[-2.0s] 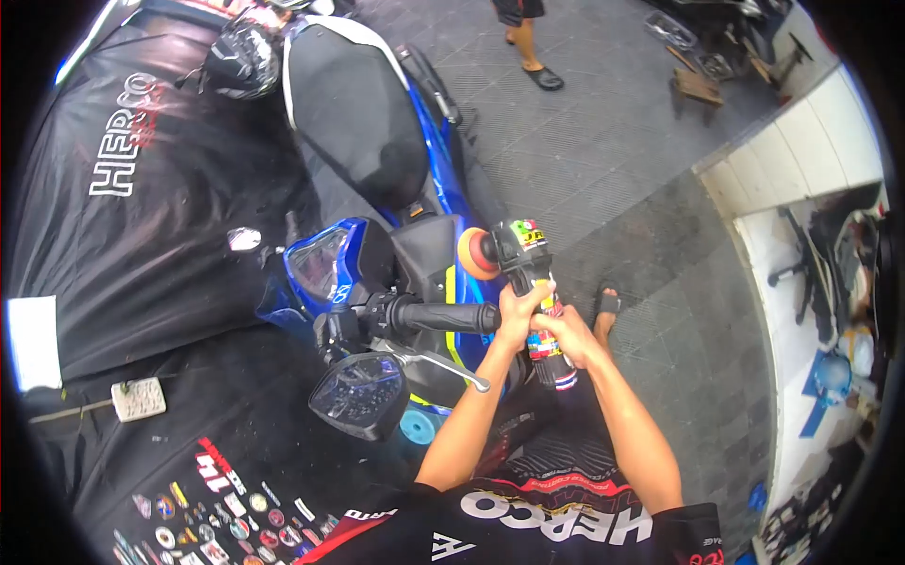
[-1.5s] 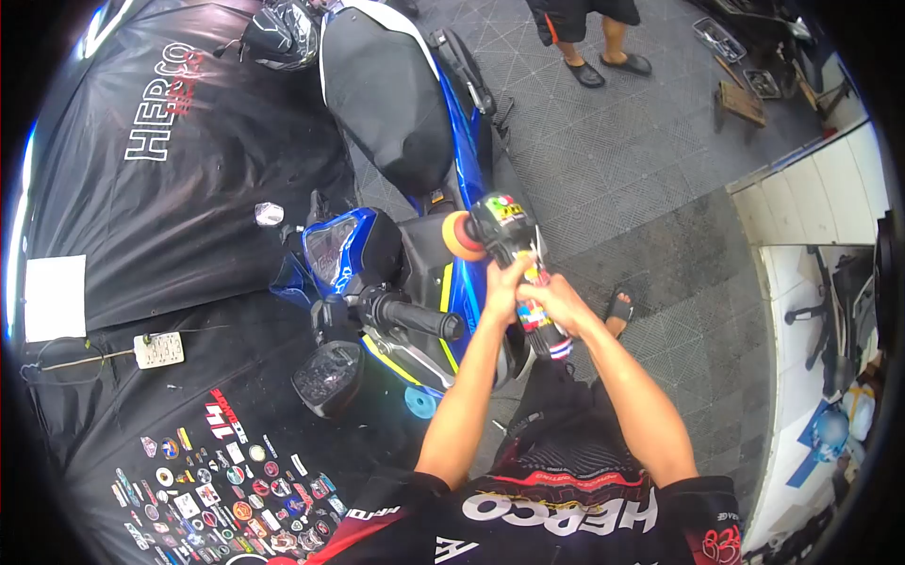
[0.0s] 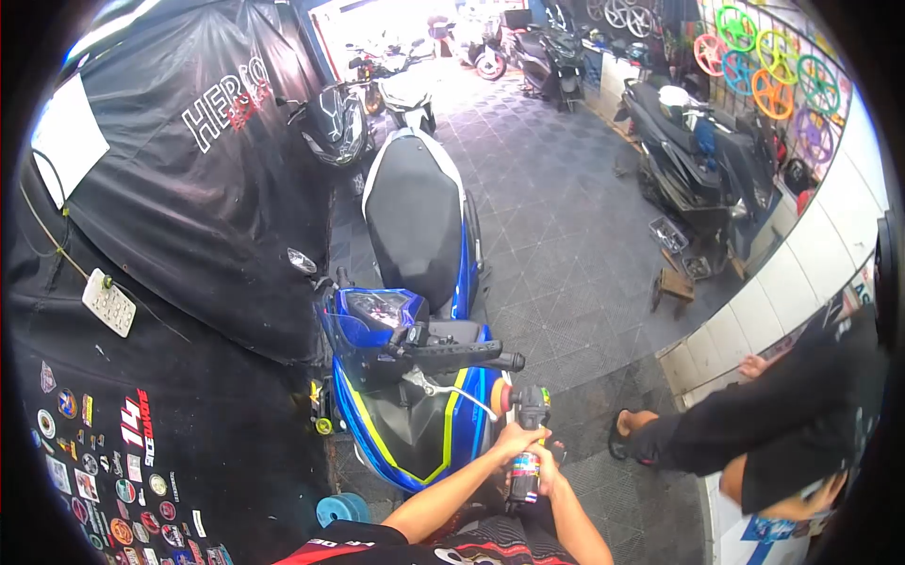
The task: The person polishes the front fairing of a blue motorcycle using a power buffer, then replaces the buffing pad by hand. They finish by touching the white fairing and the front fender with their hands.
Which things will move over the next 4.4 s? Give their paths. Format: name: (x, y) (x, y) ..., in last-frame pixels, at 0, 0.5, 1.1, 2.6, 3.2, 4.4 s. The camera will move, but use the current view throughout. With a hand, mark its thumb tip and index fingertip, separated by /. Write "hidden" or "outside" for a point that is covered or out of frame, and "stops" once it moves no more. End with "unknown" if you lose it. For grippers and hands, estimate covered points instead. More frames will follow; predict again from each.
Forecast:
black power buffer with stickers: (527, 431) (539, 412) (543, 390) (501, 455) (483, 490) (509, 430)
orange foam buffing pad: (499, 397) (504, 391) (505, 371) (469, 426) (458, 461) (470, 417)
left hand: (547, 434)/(539, 434) (555, 411)/(547, 419) (562, 390)/(552, 391) (511, 468)/(500, 453) (494, 507)/(487, 489) (524, 449)/(519, 438)
right hand: (529, 442)/(510, 457) (543, 424)/(527, 443) (548, 409)/(539, 426) (501, 485)/(508, 482) (471, 521)/(484, 502) (521, 467)/(527, 458)

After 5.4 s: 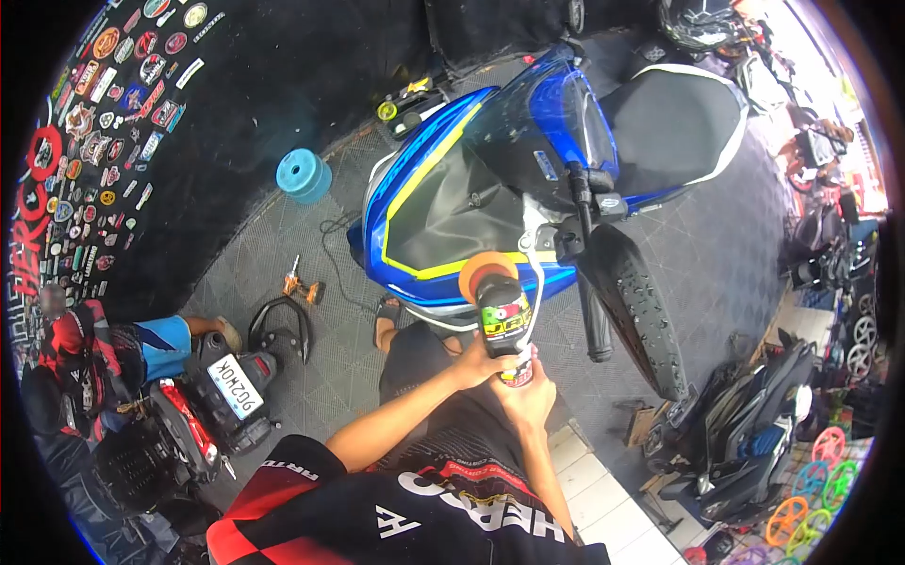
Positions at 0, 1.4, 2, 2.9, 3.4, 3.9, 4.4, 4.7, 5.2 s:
black power buffer with stickers: (505, 322) (440, 337) (400, 335) (444, 340) (559, 335) (549, 352) (481, 362) (520, 357) (577, 348)
orange foam buffing pad: (488, 274) (423, 293) (394, 298) (434, 291) (554, 278) (560, 296) (500, 311) (543, 307) (592, 293)
left hand: (522, 361)/(530, 343) (439, 372)/(462, 337) (415, 363)/(436, 341) (464, 369)/(479, 345) (561, 364)/(556, 350) (563, 377)/(560, 357) (488, 393)/(494, 361) (527, 384)/(526, 363) (591, 365)/(581, 349)
right hand: (497, 372)/(522, 364) (451, 382)/(471, 352) (412, 381)/(448, 349) (465, 383)/(488, 358) (542, 378)/(543, 359) (537, 372)/(501, 360) (462, 378)/(436, 354) (502, 371)/(469, 352) (569, 357)/(536, 357)

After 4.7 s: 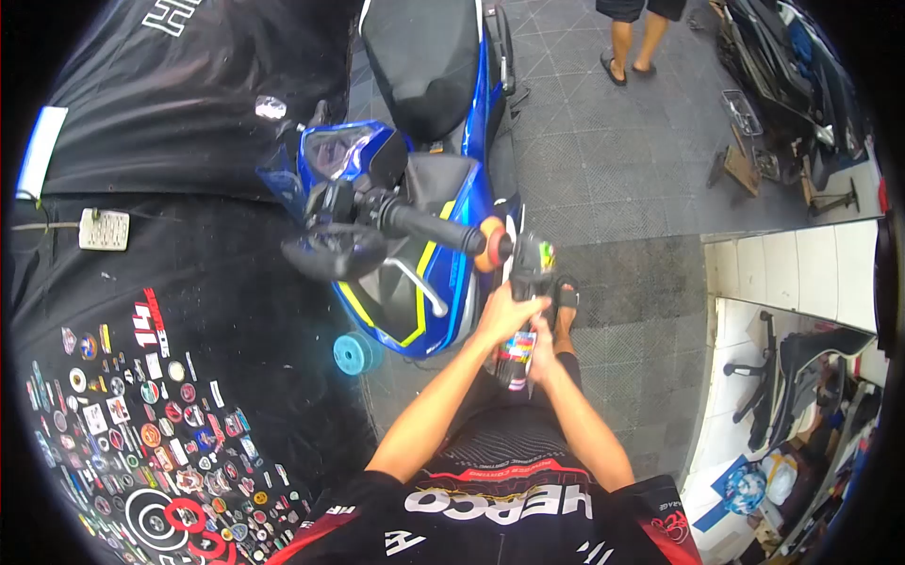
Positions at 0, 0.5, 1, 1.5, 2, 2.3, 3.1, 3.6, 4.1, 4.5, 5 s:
black power buffer with stickers: (527, 290) (540, 232) (534, 303) (502, 382) (486, 470) outside (259, 488) (274, 444) (270, 420) (244, 379) (246, 361)
orange foam buffing pad: (489, 244) (492, 189) (492, 262) (454, 349) (407, 447) (359, 548) (208, 447) (197, 406) (190, 357) (262, 277) (282, 237)
left hand: (545, 302)/(535, 287) (561, 227)/(546, 228) (553, 305)/(538, 293) (503, 394)/(509, 376) (432, 458)/(425, 446) (418, 477)/(425, 483) (275, 390)/(280, 387) (191, 418)/(208, 388) (209, 353)/(229, 362) (284, 267)/(297, 275) (295, 235)/(302, 244)
right hand: (535, 312)/(500, 330) (549, 244)/(528, 277) (546, 314)/(511, 343) (509, 397)/(482, 402) (471, 509)/(466, 473) outside/(412, 542) (255, 492)/(266, 469) (274, 464)/(269, 431) (258, 427)/(279, 403) (235, 368)/(263, 367) (232, 360)/(257, 364)

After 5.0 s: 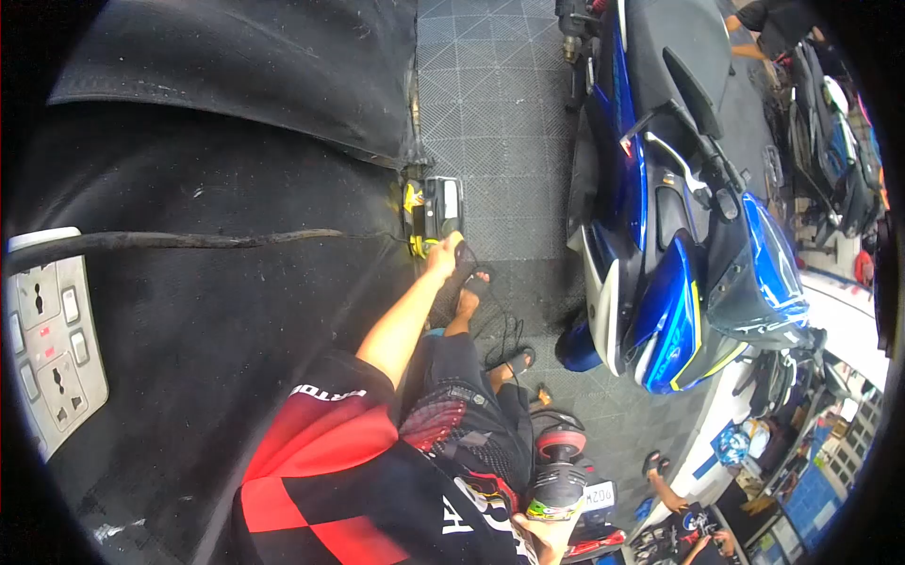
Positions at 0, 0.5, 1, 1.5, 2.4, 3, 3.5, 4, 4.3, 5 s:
black power buffer with stickers: (557, 483) (556, 499) (581, 535) (597, 542) outside outside outside (516, 437) (510, 349) (513, 357)
orange foam buffing pad: (452, 243) hidden hidden hidden hidden hidden (447, 211) stops
left hand: (458, 236)/(455, 247) (460, 266)/(448, 269) (507, 445)/(499, 434) (537, 470)/(525, 458) (514, 427)/(507, 418) (506, 395)/(492, 373) (470, 360)/(442, 347) (538, 356)/(524, 352) (518, 309)/(523, 305) (510, 331)/(517, 324)
right hand: (534, 494)/(567, 476) (527, 516)/(559, 494) (562, 554)/(579, 532) (579, 556)/(588, 538) outside outside outside/(602, 553) (507, 453)/(532, 435) (505, 362)/(520, 349) (511, 341)/(530, 334)

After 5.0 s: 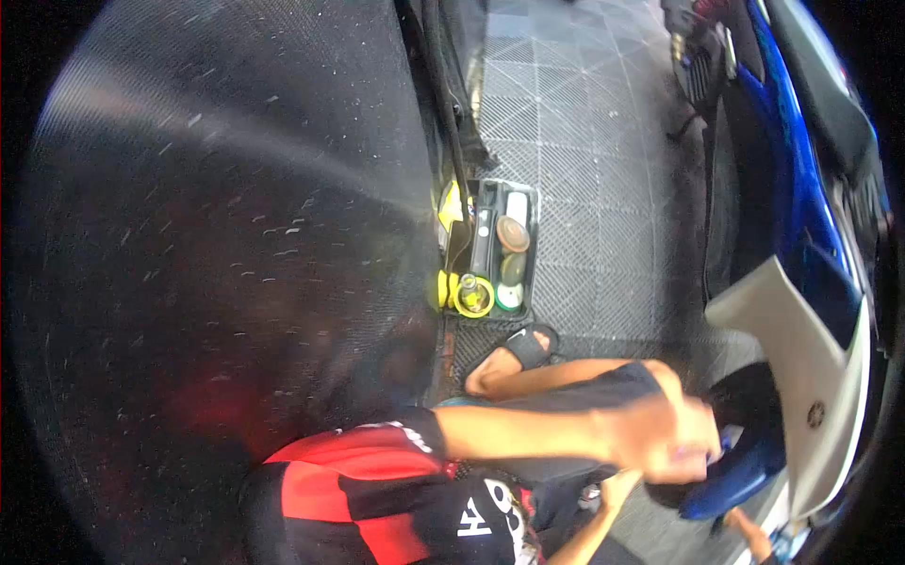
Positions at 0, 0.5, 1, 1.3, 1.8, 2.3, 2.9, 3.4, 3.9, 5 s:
black power buffer with stickers: (591, 494) (624, 506) (603, 526) outside outside outside (689, 560) outside outside outside
green foam buffing pad: (509, 297) (535, 307) (578, 323) (617, 338) (705, 393) (773, 562) (755, 521) (746, 528) (739, 531) (737, 545)
left hand: (694, 474)/(704, 454) (514, 282)/(521, 281) (523, 270)/(513, 263) (596, 330)/(603, 321) (694, 378)/(722, 332) (778, 537)/(793, 523) (752, 503)/(756, 504) (747, 505)/(749, 511) (741, 508)/(742, 516) (735, 528)/(735, 529)
right hand: (593, 468)/(625, 455) (595, 505)/(624, 500) (576, 526)/(612, 524) outside outside outside outside/(695, 538) outside/(691, 544) outside/(686, 550) outside/(671, 543)

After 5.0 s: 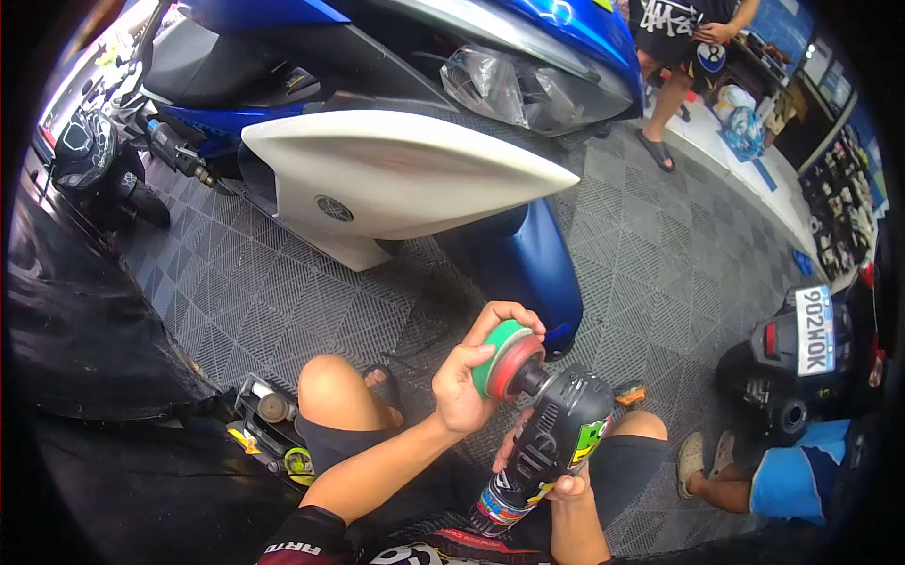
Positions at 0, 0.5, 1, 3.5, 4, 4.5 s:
green foam buffing pad: (502, 356) (507, 366) (511, 373) hidden hidden hidden
left hand: (483, 347)/(528, 320) (487, 363)/(538, 334) (510, 384)/(547, 347) unknown

